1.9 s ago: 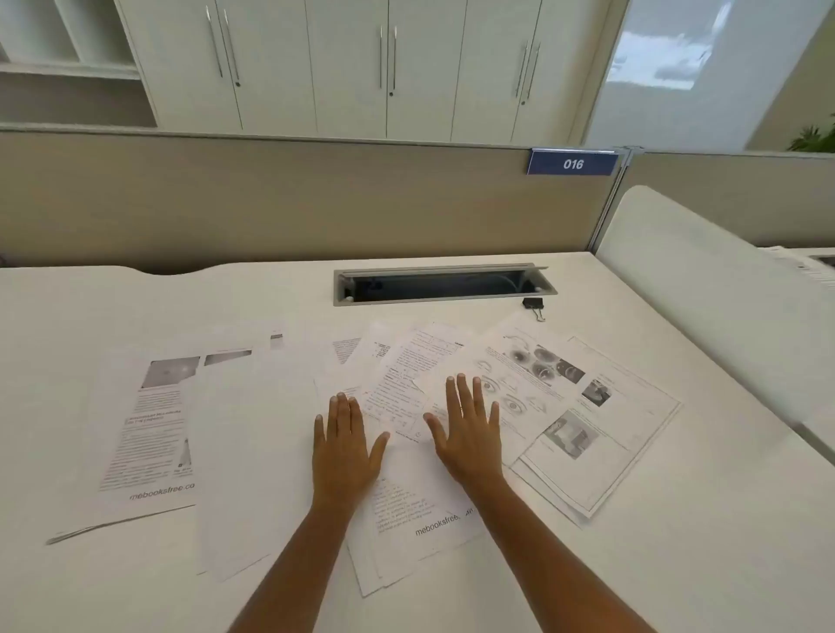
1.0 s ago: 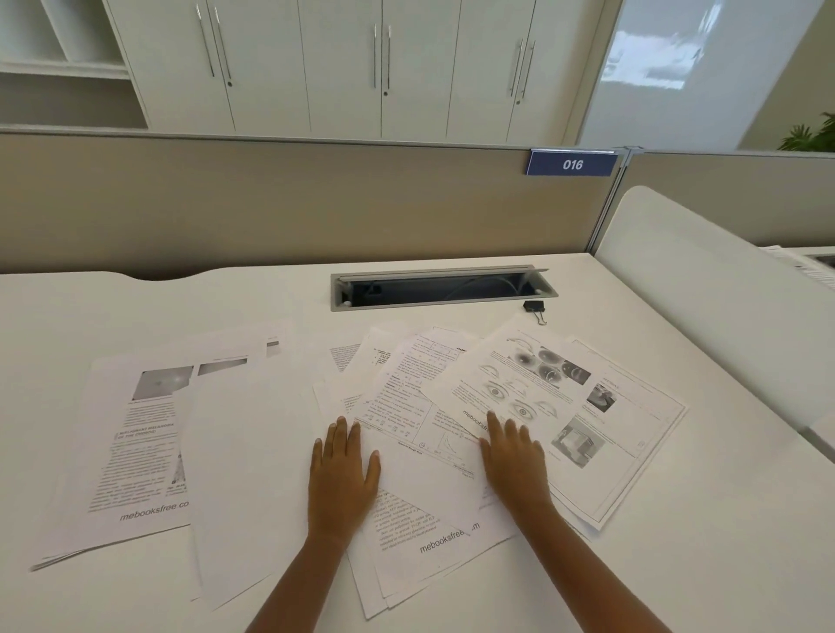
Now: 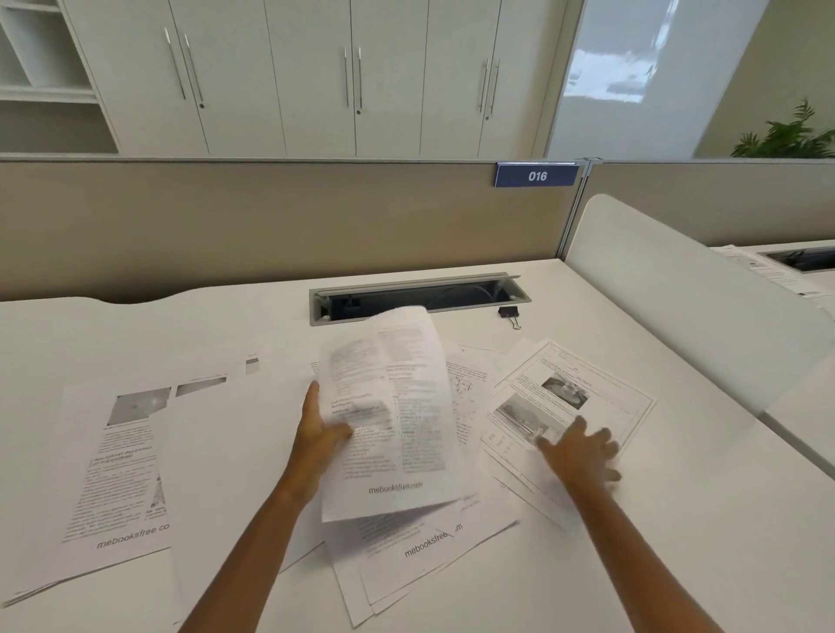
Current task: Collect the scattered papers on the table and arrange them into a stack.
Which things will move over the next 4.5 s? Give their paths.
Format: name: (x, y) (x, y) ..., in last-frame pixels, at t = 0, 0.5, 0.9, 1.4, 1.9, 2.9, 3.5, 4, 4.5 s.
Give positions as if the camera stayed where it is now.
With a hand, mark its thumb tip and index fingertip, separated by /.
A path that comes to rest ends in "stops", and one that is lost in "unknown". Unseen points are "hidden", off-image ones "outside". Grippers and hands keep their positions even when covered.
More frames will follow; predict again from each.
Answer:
sheet with eye diagrams: (389, 415) (392, 439) (404, 433) (370, 505) (360, 508) (316, 517) (337, 509) hidden hidden
bordered sheet with two photos: (564, 411) (556, 410) (463, 309) (399, 430) (401, 432) (403, 493) hidden hidden hidden
text sheet with heading and logo: hidden hidden (556, 407) (556, 407) (550, 416) (440, 363) (405, 438) (403, 353) (405, 360)
left hand: (352, 425)/(328, 379) (350, 453)/(339, 419) (358, 428)/(371, 412) (348, 435)/(361, 430) (340, 438)/(346, 438) (321, 455)/(334, 447) (352, 450)/(330, 422) (355, 371)/(346, 344) (355, 393)/(345, 375)
right hand: (537, 437)/(581, 421) (576, 438)/(618, 410) (470, 372)/(450, 335) (464, 403)/(485, 396) (544, 442)/(617, 429) (476, 389)/(479, 384) (451, 420)/(465, 413) (466, 351)/(472, 335) (459, 392)/(467, 376)

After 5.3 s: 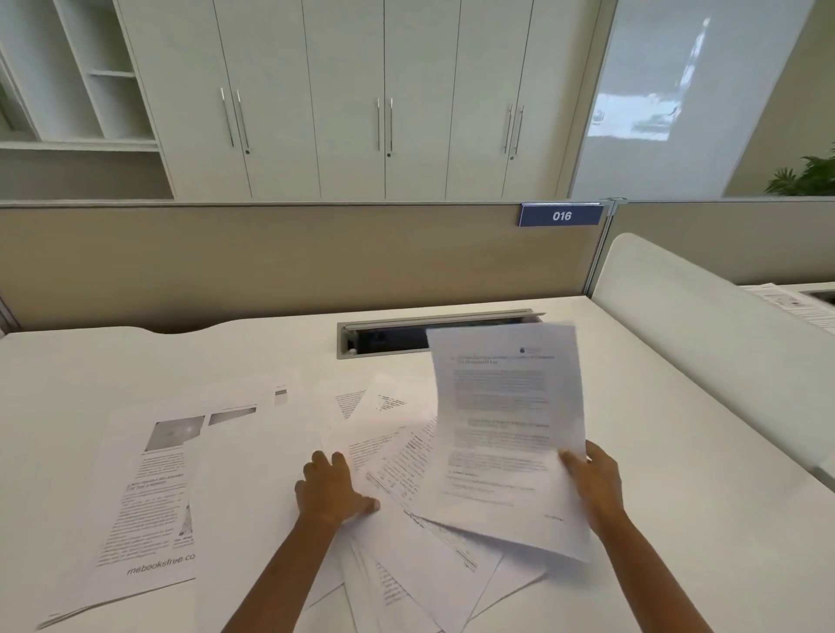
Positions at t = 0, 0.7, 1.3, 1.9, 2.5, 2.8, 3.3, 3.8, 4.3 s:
text sheet with heading and logo: (502, 437) (470, 465) hidden hidden hidden hidden hidden hidden hidden
sheet with two-column notes: (415, 509) (385, 336) (428, 467) (482, 478) (468, 484) (469, 485) (472, 484) (455, 475) hidden
printed text sheets with website footer: (386, 594) (386, 594) (386, 594) (387, 528) (376, 510) (376, 510) (374, 508) (378, 413) (401, 502)
left hand: (381, 496)/(337, 458) (351, 358)/(351, 355) (484, 574)/(491, 556) (363, 476)/(341, 482) (359, 480)/(349, 486) (363, 480)/(348, 475) (364, 473)/(358, 469) (424, 366)/(426, 345) (455, 453)/(438, 455)
right hand: (562, 452)/(559, 445) (526, 483)/(522, 471) (478, 474)/(474, 474) (532, 501)/(532, 485) (519, 503)/(523, 488) (519, 504)/(524, 489) (519, 504)/(520, 484) (468, 491)/(462, 468) (477, 471)/(450, 482)

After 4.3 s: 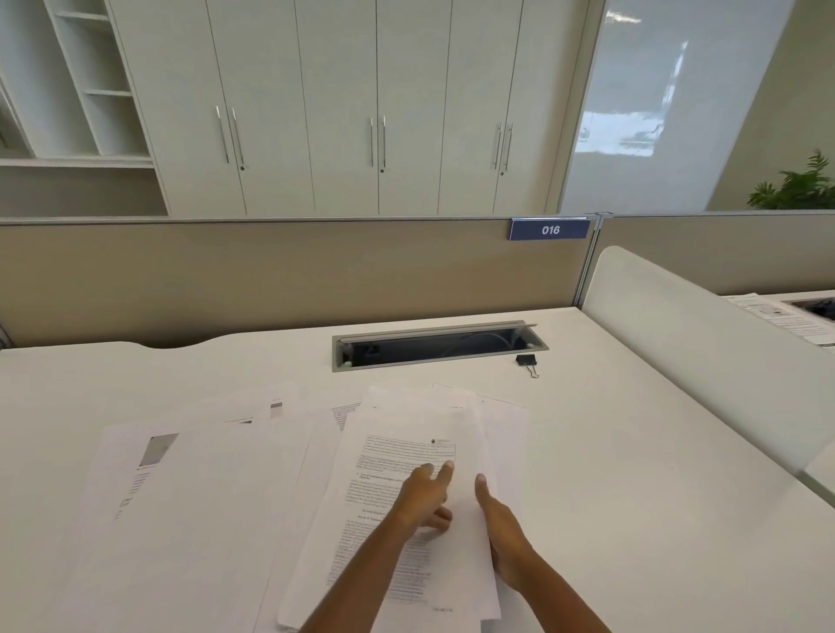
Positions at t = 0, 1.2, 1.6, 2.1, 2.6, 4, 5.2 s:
printed text sheets with website footer: (398, 509) (419, 440) (432, 478) (433, 488) (440, 562) hidden hidden
text sheet with blank back: (209, 522) (209, 522) (193, 532) (205, 520) (429, 446) (418, 495) hidden
worksheet with blank back: (300, 483) (300, 483) (300, 483) (300, 483) (300, 483) (270, 512) (421, 507)
left hand: (450, 462)/(434, 466) (339, 433)/(337, 432) (292, 493)/(248, 469) (283, 490)/(277, 443) (359, 404)/(364, 384) (254, 509)/(199, 509) (428, 460)/(415, 464)
right hand: (472, 481)/(446, 492) (487, 464)/(480, 450) (490, 495)/(486, 480) (488, 502)/(482, 489) (489, 495)/(479, 486) (473, 515)/(475, 502) (473, 455)/(440, 485)

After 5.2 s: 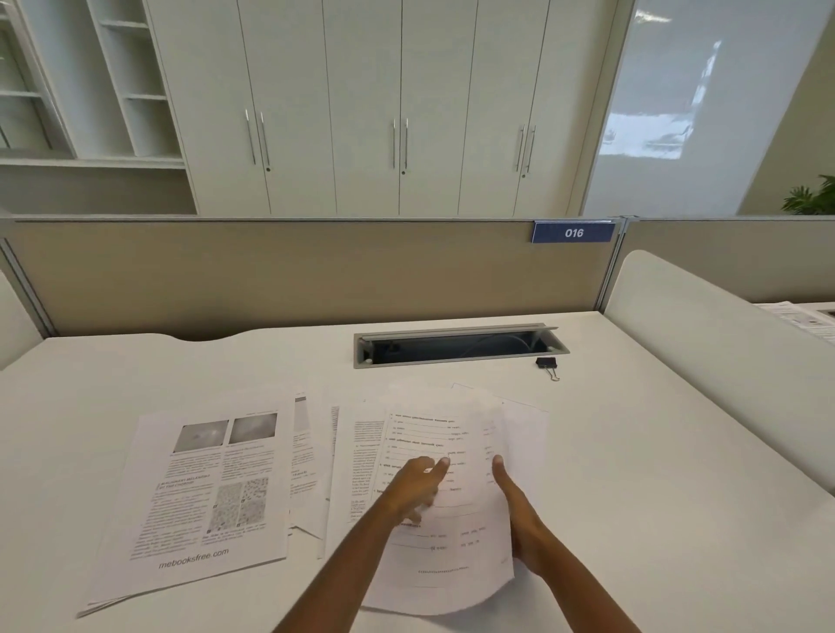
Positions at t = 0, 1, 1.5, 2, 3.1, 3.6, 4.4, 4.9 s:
worksheet with blank back: (441, 502) (430, 409) (423, 390) (457, 427) (489, 431) (481, 431) hidden hidden
article sheet with two gray images: (209, 489) (209, 489) (209, 489) (208, 487) (379, 473) (398, 473) (426, 399) (437, 410)
left hand: (448, 456)/(435, 461) (388, 409)/(382, 384) (384, 411)/(372, 392) (343, 515)/(295, 461) (486, 504)/(458, 475) (361, 473)/(335, 462) (377, 404)/(376, 388) (382, 328)/(374, 310)
right hand: (493, 454)/(459, 483) (467, 441)/(483, 409) (471, 448)/(466, 439) (503, 459)/(504, 448) (493, 459)/(465, 481) (468, 474)/(462, 486) (473, 448)/(477, 431) (495, 390)/(511, 368)

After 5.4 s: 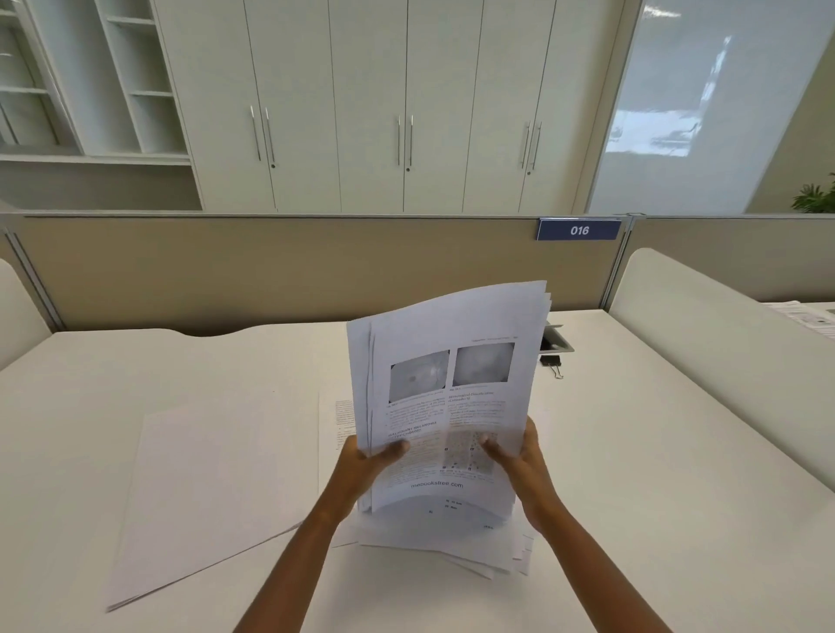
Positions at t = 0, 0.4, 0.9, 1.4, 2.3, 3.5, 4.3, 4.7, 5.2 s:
article sheet with two gray images: (446, 407) (445, 406) (439, 412) (440, 406) (432, 401) (425, 403) (434, 413) (375, 397) (385, 371)
faintly printed white sheet: hidden hidden hidden hidden hidden hidden (530, 350) (580, 399) (542, 389)
left hand: (414, 441)/(403, 420) (400, 463)/(399, 439) (363, 347)/(370, 353) (367, 340)/(360, 329) (396, 360)/(375, 341) (389, 380)/(387, 360) (392, 378)/(398, 367) (301, 344)/(306, 359) (315, 311)/(319, 324)
right hand: (479, 436)/(499, 408) (495, 449)/(491, 433) (517, 406)/(509, 398) (516, 404)/(506, 402) (480, 402)/(496, 381) (543, 294)/(542, 268) (564, 267)/(561, 260) (703, 299)/(695, 294) (590, 296)/(574, 285)

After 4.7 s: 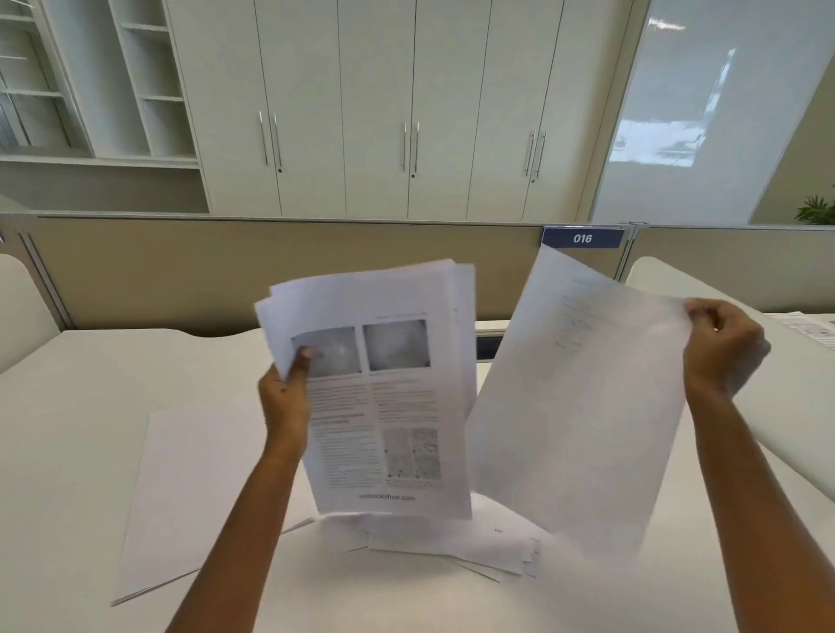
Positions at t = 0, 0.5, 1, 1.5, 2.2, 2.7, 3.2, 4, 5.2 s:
article sheet with two gray images: (378, 398) (390, 372) (429, 389) (444, 390) (439, 401) (436, 405) (452, 433) (447, 481) hidden
blank white sheets: (193, 486) (193, 486) (193, 486) (193, 486) (193, 486) (193, 486) (193, 486) (230, 470) (437, 443)
faintly printed white sheet: (581, 405) (543, 394) (516, 288) hidden hidden hidden hidden hidden hidden
left hand: (306, 345)/(312, 360) (321, 313)/(325, 326) (367, 329)/(375, 340) (387, 347)/(380, 332) (419, 395)/(401, 377) (418, 413)/(404, 405) (321, 448)/(281, 434) (294, 481)/(256, 455) (384, 461)/(384, 450)
right hand: (702, 308)/(694, 302) (591, 302)/(575, 291) (549, 289)/(536, 283) (507, 380)/(508, 373) (498, 398)/(508, 379) (490, 426)/(496, 405) (522, 453)/(510, 447) (509, 489)/(505, 498) (505, 474)/(498, 462)

